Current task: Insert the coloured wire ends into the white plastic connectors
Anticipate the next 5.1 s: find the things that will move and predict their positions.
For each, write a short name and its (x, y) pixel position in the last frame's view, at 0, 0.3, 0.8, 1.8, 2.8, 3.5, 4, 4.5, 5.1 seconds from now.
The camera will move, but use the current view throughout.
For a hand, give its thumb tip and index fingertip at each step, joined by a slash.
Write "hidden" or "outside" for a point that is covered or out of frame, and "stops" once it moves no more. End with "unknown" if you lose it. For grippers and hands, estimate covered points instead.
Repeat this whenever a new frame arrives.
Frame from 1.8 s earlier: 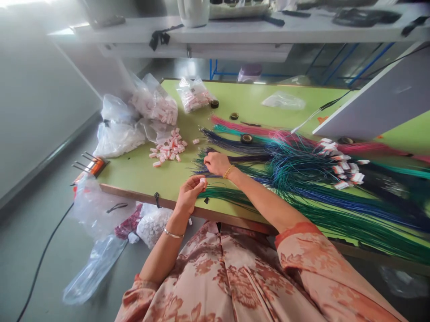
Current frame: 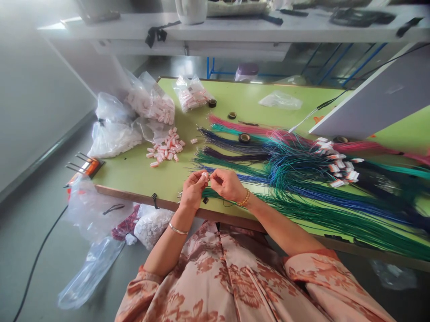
white plastic connector: (205, 175) (207, 179) (203, 176) (202, 171) (207, 174) (207, 171) (207, 172) (207, 171) (208, 164)
dark green wire: hidden hidden (209, 154) (209, 174) (212, 176) hidden hidden hidden hidden
dark wire: hidden hidden hidden hidden hidden (221, 156) (221, 151) (215, 142) (214, 162)
left hand: (207, 175)/(204, 173) (209, 177)/(206, 175) (206, 175)/(204, 172) (203, 172)/(201, 168) (210, 173)/(208, 171) (210, 170)/(208, 168) (209, 170)/(207, 169) (209, 170)/(207, 167) (210, 164)/(208, 161)
right hand: (210, 181)/(213, 184) (210, 181)/(213, 184) (211, 154)/(210, 156) (211, 174)/(213, 178) (213, 177)/(216, 182) (222, 155)/(223, 155) (222, 150)/(220, 152) (217, 143)/(217, 145) (216, 165)/(216, 165)

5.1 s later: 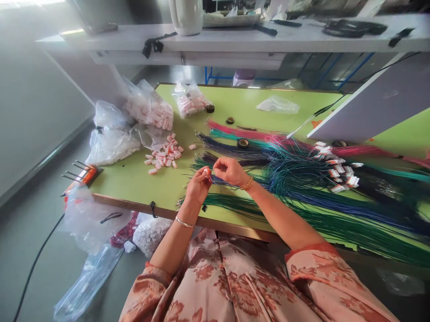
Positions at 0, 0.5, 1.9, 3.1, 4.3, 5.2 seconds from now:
white plastic connector: (207, 171) (209, 170) (211, 163) stops
dark wire: hidden hidden (215, 144) (216, 163) (216, 166) hidden
left hand: (209, 170)/(207, 168) (211, 170)/(208, 168) (214, 162)/(212, 161) stops
right hand: (215, 171)/(215, 171) (217, 173)/(217, 175) (217, 146)/(216, 147) (219, 166)/(219, 166) (217, 167)/(217, 169) (222, 141)/(221, 142)

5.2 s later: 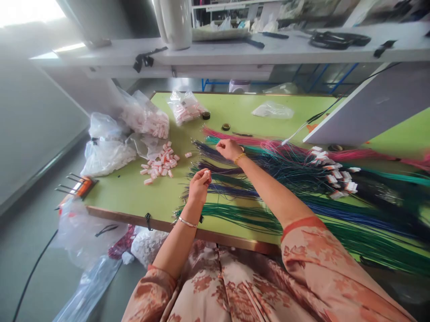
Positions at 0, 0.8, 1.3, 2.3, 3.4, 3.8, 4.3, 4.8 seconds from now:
white plastic connector: (206, 172) (206, 174) (206, 173) (209, 175) (208, 172) (208, 163) (207, 166) (206, 166)
dark blue wire: (216, 147) (193, 141) (210, 167) (213, 176) (212, 173) hidden hidden hidden
teal wire: hidden hidden hidden hidden hidden hidden (229, 141) (233, 133)
left hand: (210, 171)/(207, 170) (209, 172)/(207, 171) (209, 172)/(206, 170) (212, 173)/(210, 172) (212, 171)/(209, 170) (212, 162)/(209, 161) stops
right hand: (217, 149)/(217, 150) (195, 142)/(195, 143) (212, 169)/(213, 169) (215, 176)/(215, 177) (215, 176)/(215, 177) (226, 147)/(225, 149) (230, 142)/(228, 143) (231, 134)/(233, 135)

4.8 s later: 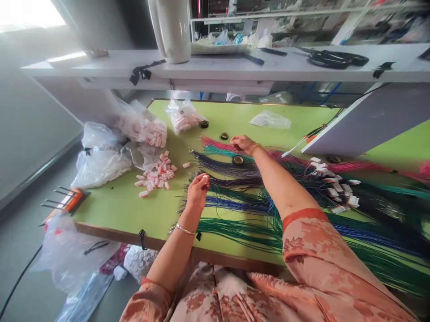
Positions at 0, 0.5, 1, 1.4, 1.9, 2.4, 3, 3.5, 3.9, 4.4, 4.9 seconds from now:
teal wire: (232, 143) (218, 141) (211, 170) (214, 175) (219, 189) (220, 191) (220, 189) (220, 191) (219, 191) (220, 192) (221, 197)
pink wire: hidden hidden hidden hidden hidden hidden (228, 145) (227, 141) (221, 147) (210, 159) (219, 176)
left hand: (208, 176)/(206, 175) (209, 176)/(207, 175) (209, 175)/(206, 174) (211, 176)/(208, 174) (215, 177)/(211, 176) stops
right hand: (230, 144)/(232, 145) (217, 142)/(219, 142) (213, 172)/(214, 172) (217, 177)/(217, 179) (216, 178)/(217, 180) (217, 180)/(218, 182) (229, 148)/(227, 147) (227, 144)/(226, 144) unknown

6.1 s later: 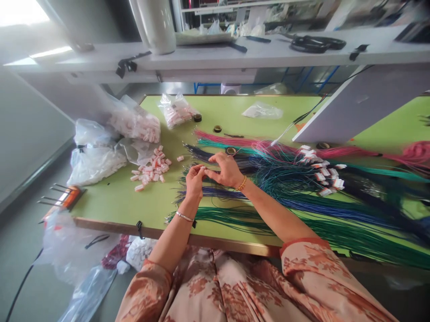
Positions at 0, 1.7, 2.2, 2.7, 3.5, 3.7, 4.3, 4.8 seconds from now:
black tape roll: (230, 152) (229, 149) (227, 162) (224, 168) (226, 171) (228, 175) (223, 166) (235, 178)
left hand: (207, 167)/(204, 167) (222, 169)/(222, 178) (222, 166)/(221, 173) (224, 163)/(220, 174) (223, 168)/(223, 169) (226, 171)/(228, 172) (227, 176)/(228, 173) (232, 174)/(226, 180)
right hand: (207, 174)/(207, 164) (229, 155)/(230, 154) (235, 156)/(234, 163) (231, 172)/(232, 176) (232, 162)/(231, 164) (222, 160)/(225, 161) (221, 164)/(221, 159) (240, 167)/(241, 174)

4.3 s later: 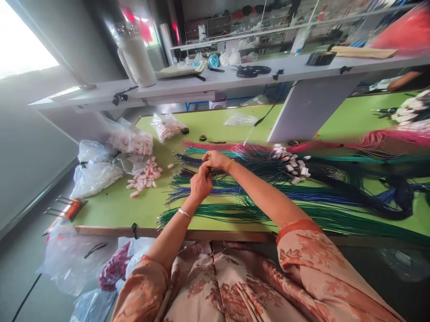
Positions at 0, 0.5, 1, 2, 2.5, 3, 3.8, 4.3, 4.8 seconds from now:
black tape roll: (208, 169) (216, 176) (217, 182) (209, 175) (205, 172) (210, 172) (205, 167) stops
right hand: (204, 166)/(203, 162) (215, 165)/(218, 172) (214, 176)/(216, 182) (196, 160)/(195, 153) (200, 162)/(200, 163) (213, 171)/(214, 171) (271, 157)/(279, 152) (253, 160)/(259, 149) (254, 155)/(255, 151)

